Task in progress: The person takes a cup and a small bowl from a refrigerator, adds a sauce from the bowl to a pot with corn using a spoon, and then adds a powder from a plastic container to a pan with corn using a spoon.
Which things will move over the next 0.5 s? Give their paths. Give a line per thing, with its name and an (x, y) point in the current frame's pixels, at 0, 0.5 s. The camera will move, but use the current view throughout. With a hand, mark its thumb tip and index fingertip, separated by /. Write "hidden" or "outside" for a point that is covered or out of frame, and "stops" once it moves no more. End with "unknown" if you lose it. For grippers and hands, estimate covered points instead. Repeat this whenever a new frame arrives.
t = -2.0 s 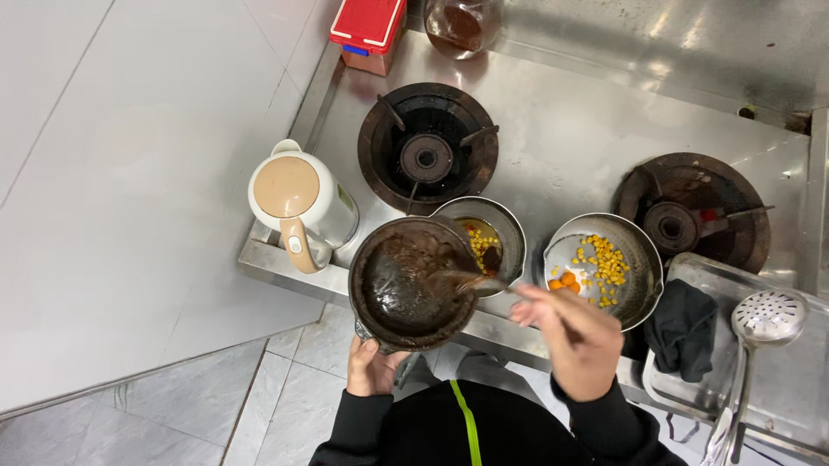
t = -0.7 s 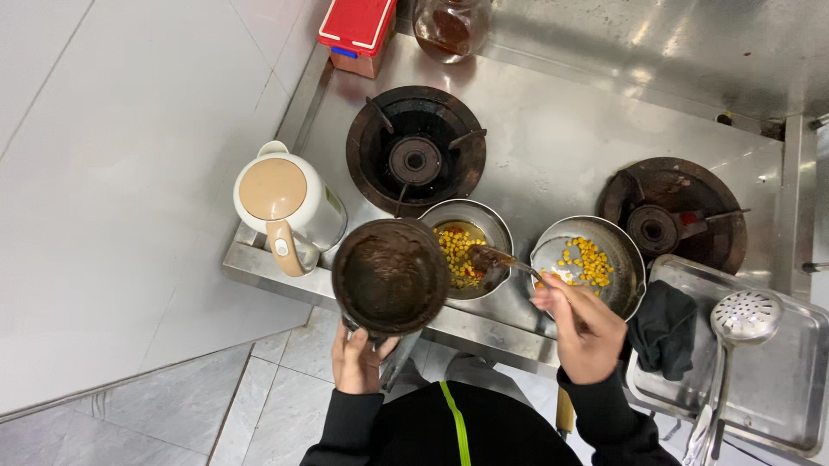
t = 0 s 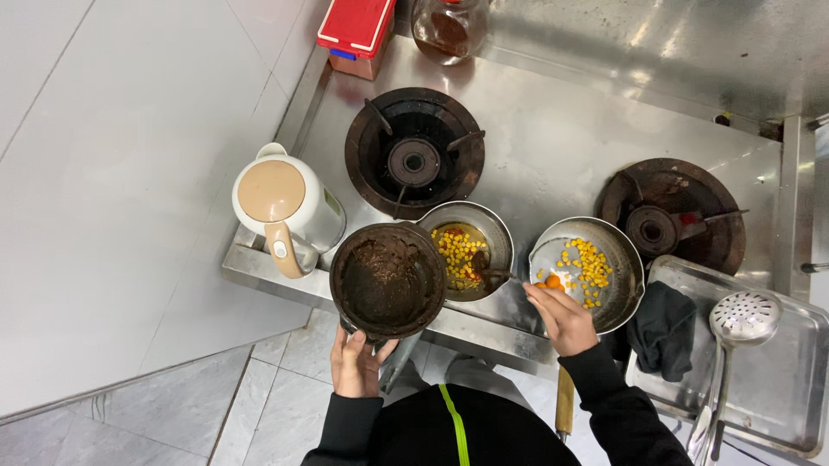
sauce-coated metal spoon: (503, 273) (529, 259)
right hand: (532, 302)/(526, 286) (565, 279)/(547, 284)

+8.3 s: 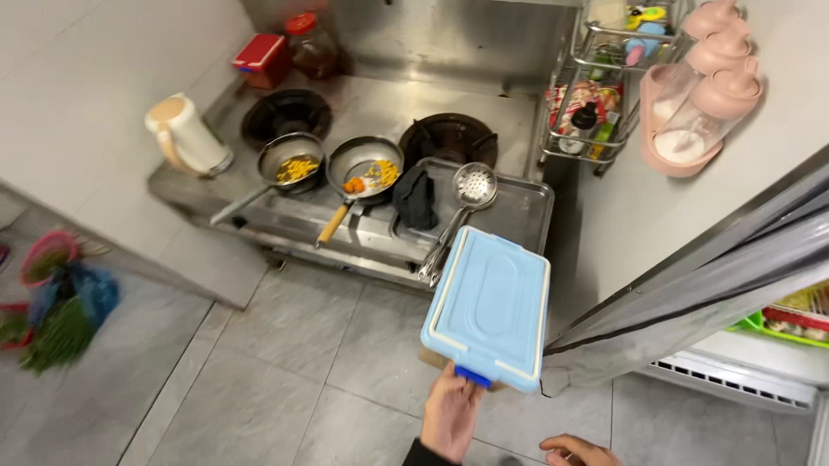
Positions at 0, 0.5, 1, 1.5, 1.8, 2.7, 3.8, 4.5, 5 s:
pot with grey handle: (291, 162) (291, 162) (291, 162) (291, 162) (291, 162) (291, 162) (291, 162) (362, 179) (415, 192)
light blue container lid: (490, 306) (511, 234) (513, 222) (519, 195) (475, 168) (420, 218) stops
clear plastic powder container: (479, 339) (504, 244) (515, 219) (494, 154) stops
powder-coated metal spoon: hidden hidden hidden hidden hidden (513, 261) (515, 227) (507, 244) (520, 241)
left hand: (465, 377)/(464, 366) (500, 296)/(492, 292) (465, 272)/(444, 257) (474, 220)/(472, 241) (428, 216)/(431, 219) (389, 269)/(380, 271) unknown
right hand: (546, 445)/(538, 450) (517, 379)/(512, 378) (550, 282)/(559, 276) (552, 245)/(566, 248) (499, 242)/(517, 235) (530, 256)/(539, 263) (532, 215)/(526, 223) (523, 224)/(518, 238) (554, 224)/(545, 231)

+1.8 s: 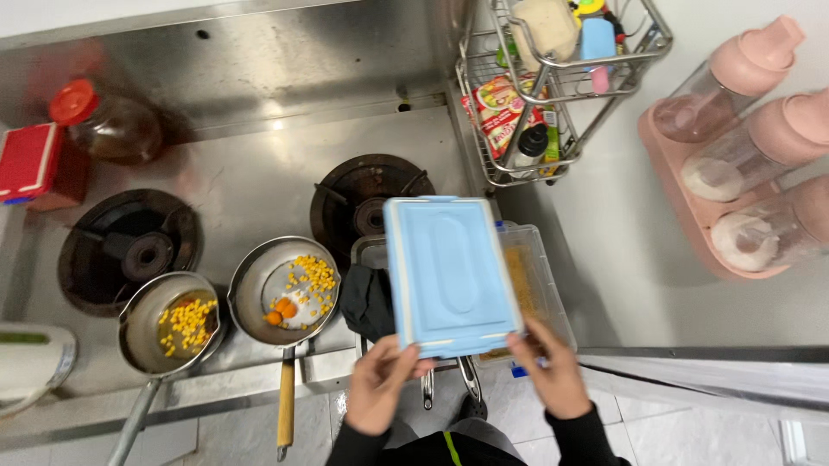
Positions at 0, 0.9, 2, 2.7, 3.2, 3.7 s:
pot with grey handle: (171, 324) (171, 324) (171, 324) (289, 302) (365, 287) (396, 286)
light blue container lid: (452, 274) (383, 314) stops
powder-coated metal spoon: hidden (513, 328) (502, 291) (497, 309) (512, 302) (538, 277)
left hand: (416, 352)/(419, 350) (370, 381)/(358, 383) unknown
right hand: (511, 345)/(517, 312) (530, 318)/(541, 320) (517, 273)/(512, 281) (505, 279)/(507, 297) (542, 272)/(534, 281) (588, 247)/(575, 258)

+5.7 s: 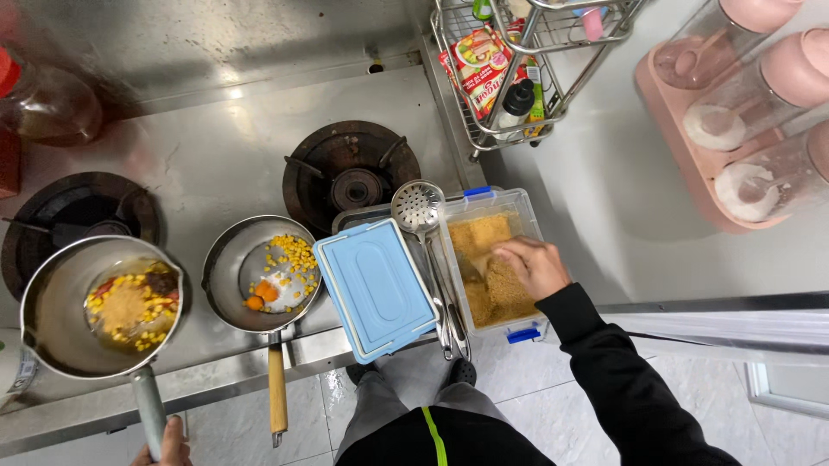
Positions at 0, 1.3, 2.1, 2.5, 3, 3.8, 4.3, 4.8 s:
pan with wooden handle: (263, 273) (263, 273) (263, 273) (263, 275) (233, 273) (383, 249) (412, 263) (384, 258)
powder-coated metal spoon: (487, 261) (513, 270) (496, 285) (505, 270) (514, 264) (497, 214) (463, 249) (522, 249)
right hand: (498, 252)/(492, 251) (525, 257)/(525, 272) (506, 254)/(504, 272) (538, 237)/(527, 251) (552, 235)/(544, 250) (558, 196)/(541, 205) (510, 258)/(488, 254) (561, 242)/(550, 243)

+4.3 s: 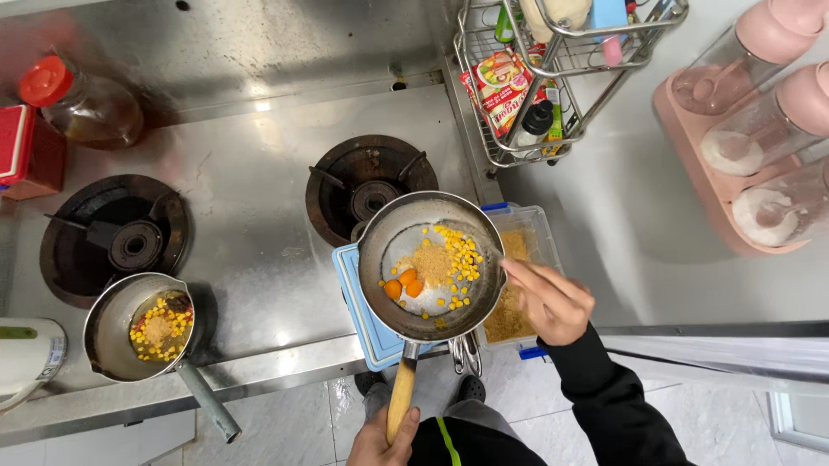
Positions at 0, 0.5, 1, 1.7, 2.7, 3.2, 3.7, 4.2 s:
pan with wooden handle: (431, 267) (399, 262) (398, 265) (405, 265) (406, 265) (411, 265) (410, 264) (424, 263)
powder-coated metal spoon: (479, 259) (538, 263) (523, 286) (538, 277) (522, 280) (519, 285) (542, 272) (514, 236)
left hand: (417, 405)/(416, 415) (394, 403)/(398, 407) (394, 406)/(397, 416) (397, 404)/(403, 410) (399, 404)/(401, 415) (403, 403)/(406, 412) (404, 403)/(405, 415) (413, 403)/(411, 418)
right hand: (526, 270)/(505, 264) (577, 257)/(567, 258) (556, 275)/(549, 279) (586, 268)/(573, 274) (548, 265)/(542, 273) (543, 269)/(538, 277) (588, 257)/(576, 266) (573, 229)/(557, 232)

